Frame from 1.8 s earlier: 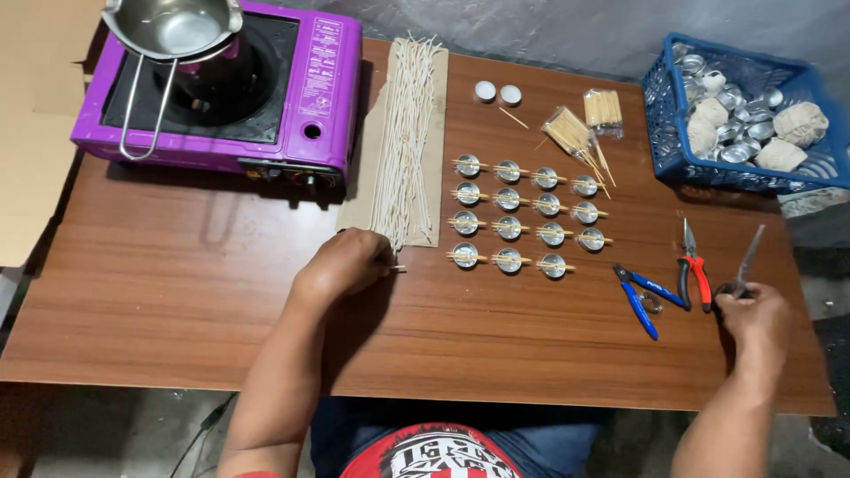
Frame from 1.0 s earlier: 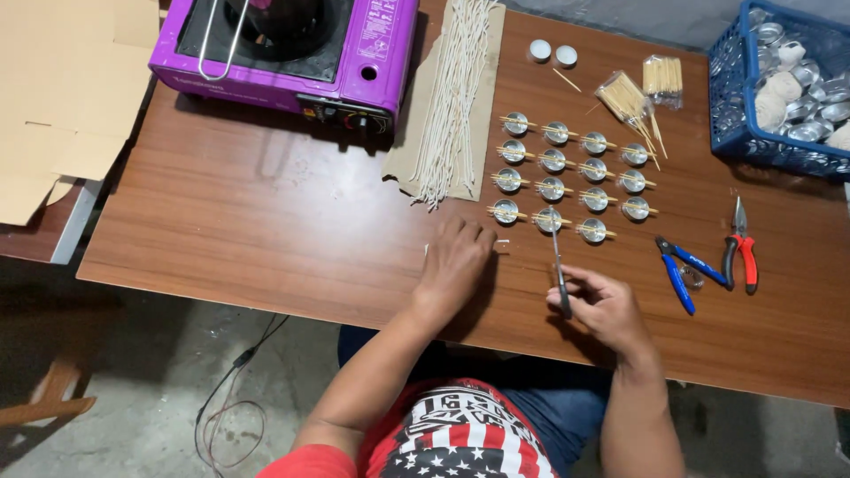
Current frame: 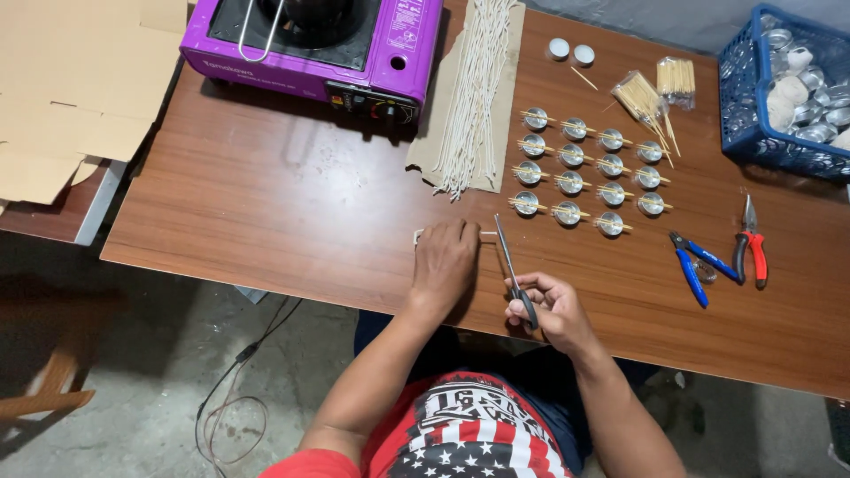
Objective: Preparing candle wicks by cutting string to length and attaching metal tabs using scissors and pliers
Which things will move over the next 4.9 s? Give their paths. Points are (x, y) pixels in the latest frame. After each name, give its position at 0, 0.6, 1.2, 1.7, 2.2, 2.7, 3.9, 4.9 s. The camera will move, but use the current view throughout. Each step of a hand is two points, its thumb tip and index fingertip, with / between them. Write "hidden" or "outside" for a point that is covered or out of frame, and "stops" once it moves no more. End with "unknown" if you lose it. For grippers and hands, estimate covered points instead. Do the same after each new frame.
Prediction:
black-handled scissors: (513, 276) (498, 288) (489, 288) (487, 282) (484, 276) stops
right hand: (510, 305)/(508, 283) (502, 313)/(494, 299) (491, 310)/(484, 297) (486, 304)/(482, 291) (480, 298)/(479, 283) (476, 305)/(478, 288) (477, 303)/(481, 284) (478, 298)/(478, 280)

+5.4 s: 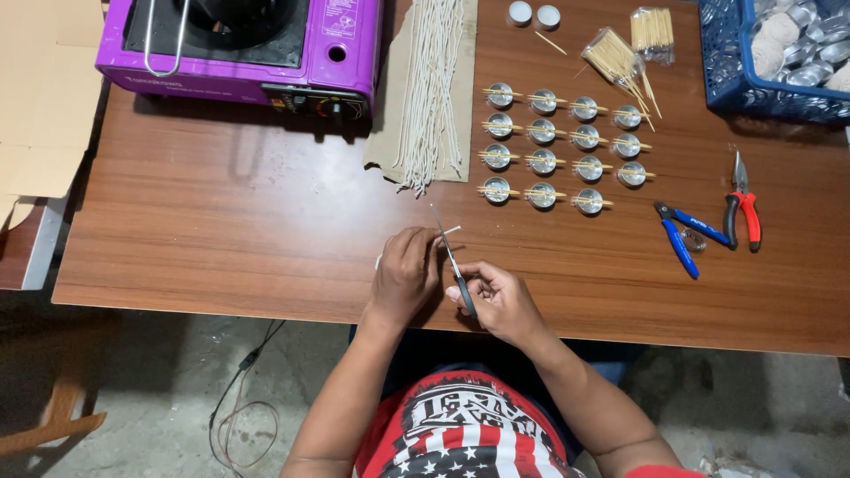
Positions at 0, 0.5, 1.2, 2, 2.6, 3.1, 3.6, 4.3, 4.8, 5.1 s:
black-handled scissors: (454, 267) (454, 267) (454, 267) (458, 266) (457, 265) (558, 248) (806, 194) (775, 206) (771, 208) (774, 198)
length of white wick string: (440, 235) (438, 237) (440, 236) (442, 238) (439, 235) hidden hidden (354, 209) stops
left hand: (438, 240)/(439, 234) (435, 241)/(439, 235) (436, 241)/(440, 237) (439, 241)/(443, 238) (436, 240)/(440, 235) (405, 224)/(409, 219) (372, 221)/(392, 212) (413, 221)/(423, 219) (437, 227)/(441, 226) (466, 193)/(468, 176)
right hand: (451, 293)/(453, 272) (450, 294)/(452, 271) (451, 295)/(453, 271) (454, 291)/(454, 271) (455, 289)/(455, 272) (547, 279)/(552, 244) (793, 223)/(810, 198) (777, 229)/(779, 219) (771, 231)/(773, 219) (780, 212)/(781, 200)

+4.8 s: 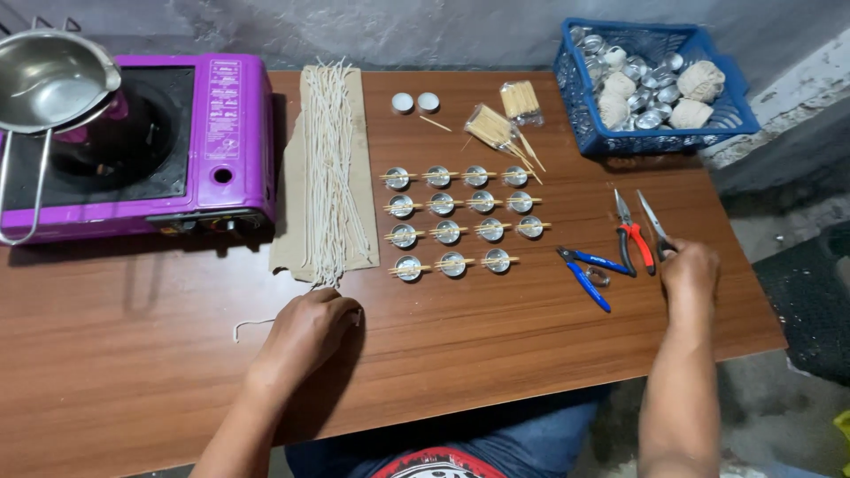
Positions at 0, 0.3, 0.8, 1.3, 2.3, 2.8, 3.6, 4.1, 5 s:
left hand: (347, 320)/(352, 318) (371, 281)/(370, 264) (366, 267)/(360, 248) (356, 265)/(349, 246) stops
right hand: (665, 250)/(664, 239) (664, 235)/(661, 224) (538, 162)/(536, 161) (507, 149)/(507, 140) (498, 144)/(506, 138) (497, 140)/(503, 137) (517, 137)/(514, 135) (519, 148)/(521, 139) (517, 150)/(518, 140)

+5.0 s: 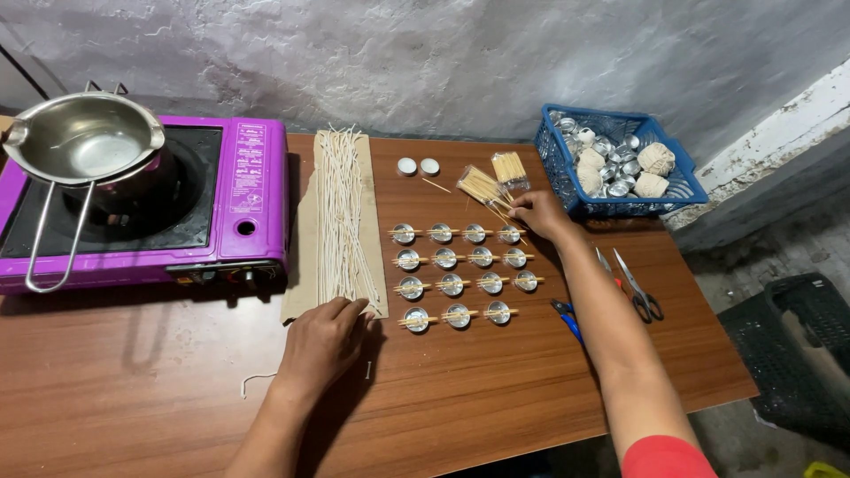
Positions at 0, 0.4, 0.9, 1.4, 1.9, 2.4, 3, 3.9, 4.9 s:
pair of wooden toothpicks: (503, 206) (499, 204) (503, 204) (515, 216) (440, 319) (435, 333) (428, 331) (431, 336) (441, 343)
left hand: (369, 317)/(366, 303) (369, 318)/(365, 305) (365, 325)/(365, 305) (376, 313)/(376, 301) (446, 330)/(444, 320) (432, 331)/(430, 325) (431, 329)/(418, 310) (426, 327)/(406, 309) (431, 342)/(433, 339)
right hand: (510, 211)/(510, 203) (500, 212)/(502, 207) (505, 214)/(507, 214) (524, 227)/(523, 214) (448, 332)/(446, 316) (443, 347)/(439, 333) (437, 354)/(431, 332) (438, 349)/(433, 334) (448, 341)/(447, 339)

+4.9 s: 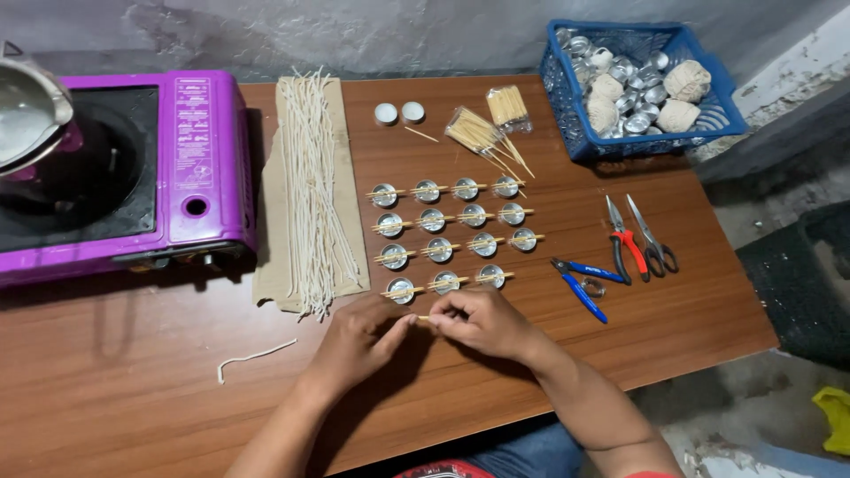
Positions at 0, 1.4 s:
pair of wooden toothpicks: (424, 320) (391, 295)
left hand: (412, 320)/(415, 315) (391, 306)/(385, 299)
right hand: (431, 318)/(430, 315) (585, 288)/(591, 276)

